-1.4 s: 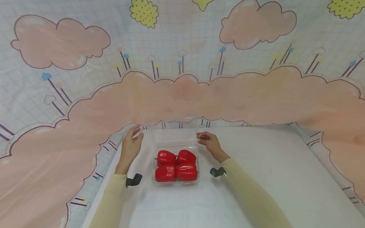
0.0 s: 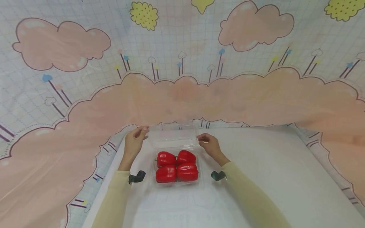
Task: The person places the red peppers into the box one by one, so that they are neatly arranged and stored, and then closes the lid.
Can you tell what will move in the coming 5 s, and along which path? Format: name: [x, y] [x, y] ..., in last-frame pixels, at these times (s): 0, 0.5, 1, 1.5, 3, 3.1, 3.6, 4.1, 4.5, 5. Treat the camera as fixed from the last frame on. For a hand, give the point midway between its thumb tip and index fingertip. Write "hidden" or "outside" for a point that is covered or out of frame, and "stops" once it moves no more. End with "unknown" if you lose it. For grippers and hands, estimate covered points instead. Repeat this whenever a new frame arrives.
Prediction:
left hand: [144, 127] [143, 130] [142, 137] [142, 143] [150, 157] [151, 158] [151, 161] [151, 162] stops
right hand: [195, 140] [198, 131] [193, 134] [192, 140] [194, 153] [194, 154] [195, 157] [196, 158] stops

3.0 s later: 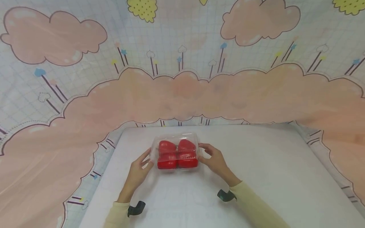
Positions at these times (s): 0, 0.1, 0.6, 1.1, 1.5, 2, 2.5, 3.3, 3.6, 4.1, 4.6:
left hand: [149, 154] [149, 155] [150, 158] [149, 160] stops
right hand: [194, 151] [194, 152] [194, 155] stops

